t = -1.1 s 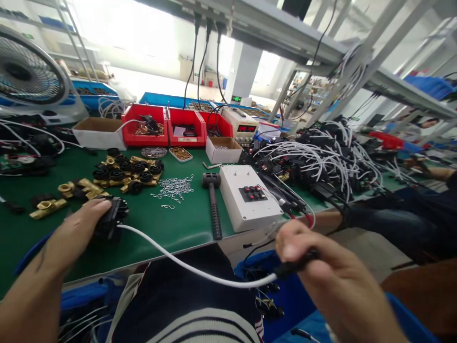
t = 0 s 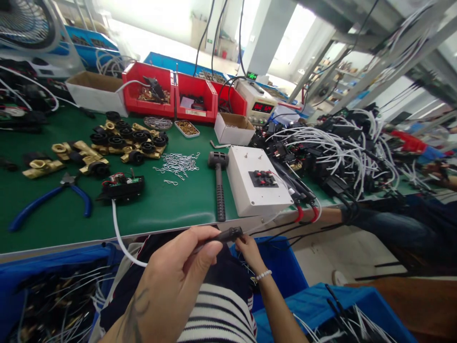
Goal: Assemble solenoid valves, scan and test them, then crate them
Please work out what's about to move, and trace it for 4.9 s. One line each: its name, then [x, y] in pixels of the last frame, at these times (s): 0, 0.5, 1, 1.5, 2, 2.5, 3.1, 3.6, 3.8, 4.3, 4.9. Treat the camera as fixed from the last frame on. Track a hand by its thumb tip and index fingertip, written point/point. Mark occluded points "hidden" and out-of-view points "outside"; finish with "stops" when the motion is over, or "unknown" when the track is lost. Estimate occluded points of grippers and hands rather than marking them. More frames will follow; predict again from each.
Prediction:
black valve actuator with white cable: [122, 189] [127, 188] [127, 188] [124, 187] [121, 186] [176, 207] [184, 230] [189, 232] [186, 238] [175, 253] [165, 270]
white test lead with black connector: [243, 238] [270, 241] [269, 240] [262, 238] [222, 251] [222, 251] hidden hidden hidden hidden hidden
left hand: [214, 239]/[223, 239] [214, 252]/[222, 249] [216, 254]/[228, 253] [219, 253]/[230, 252] [135, 181]/[121, 169] [187, 225]/[165, 185] [196, 251]/[165, 196] [175, 238]/[188, 211] [176, 236]/[183, 228] [166, 244]/[176, 248] [169, 291]/[159, 271]
right hand: [231, 228]/[233, 235] [298, 237]/[282, 234] [287, 228]/[270, 233] [275, 227]/[265, 236] [244, 247]/[248, 263] [251, 146]/[248, 150] [260, 145]/[252, 144] [199, 265]/[205, 197] [193, 273]/[194, 203] [179, 289]/[175, 218] [175, 318]/[167, 233]

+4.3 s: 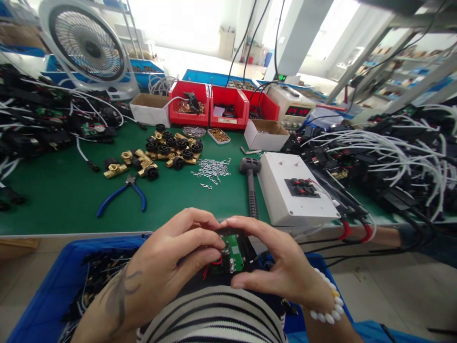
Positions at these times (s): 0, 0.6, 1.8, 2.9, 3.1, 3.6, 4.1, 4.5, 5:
black valve actuator with white cable: [227, 254] [221, 269] [213, 243] [208, 204] [208, 204] [211, 206] [208, 201] [195, 208] [202, 211]
brass valve body with black cap: [149, 171] [149, 171] [149, 171] [188, 197] [223, 239] [251, 227] [243, 238] [234, 254] [234, 261]
left hand: [214, 244]/[224, 250] [221, 289]/[210, 268] [204, 227]/[212, 225] [192, 199]/[186, 186] [238, 251]/[238, 222] [214, 215]/[209, 194] [197, 195]/[213, 192] [184, 200]/[193, 184] [177, 195]/[197, 183]
right hand: [228, 289]/[223, 222] [228, 316]/[219, 235] [213, 266]/[221, 217] [234, 205]/[210, 223] [236, 211]/[219, 235] [257, 241]/[240, 209] [262, 255]/[232, 232] [241, 274]/[226, 231] [242, 273]/[227, 234]

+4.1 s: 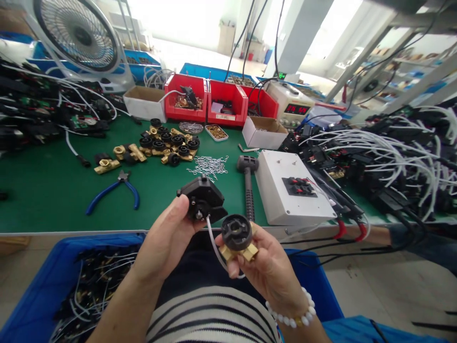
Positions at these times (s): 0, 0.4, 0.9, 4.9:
black valve actuator with white cable: [202, 199] [189, 207] [195, 210] [196, 212]
brass valve body with black cap: [237, 238] [223, 255] [219, 263] hidden
left hand: [190, 193]/[208, 190] [176, 198]/[187, 181] [169, 192]/[191, 180] [164, 200]/[190, 192]
right hand: [257, 256]/[227, 232] [235, 276]/[220, 231] [236, 275]/[221, 234] unknown

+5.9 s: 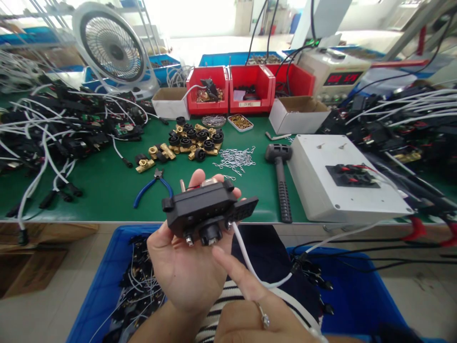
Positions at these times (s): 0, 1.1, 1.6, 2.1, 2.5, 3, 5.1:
black valve actuator with white cable: [205, 212] [208, 218] [222, 190] [245, 194] [245, 194] [245, 194] hidden
brass valve body with black cap: hidden hidden [333, 296] [403, 314] hidden [362, 333] hidden
left hand: [173, 209]/[199, 178] [178, 209]/[204, 177] [227, 190]/[217, 174] [283, 233]/[281, 219] [295, 237]/[290, 232] [290, 237]/[289, 238] unknown

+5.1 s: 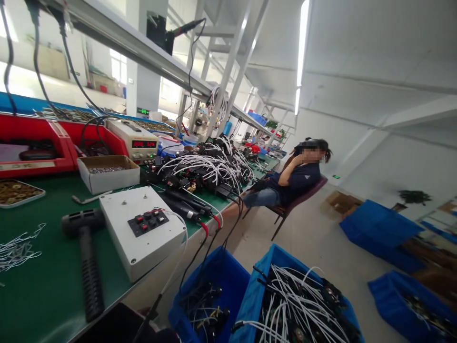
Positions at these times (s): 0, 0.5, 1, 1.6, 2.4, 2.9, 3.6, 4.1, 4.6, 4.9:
dark gray mallet: [86, 252] [86, 252] [86, 252] [86, 252] [86, 252] [86, 252] [86, 252] [74, 240] [109, 209] [60, 251]

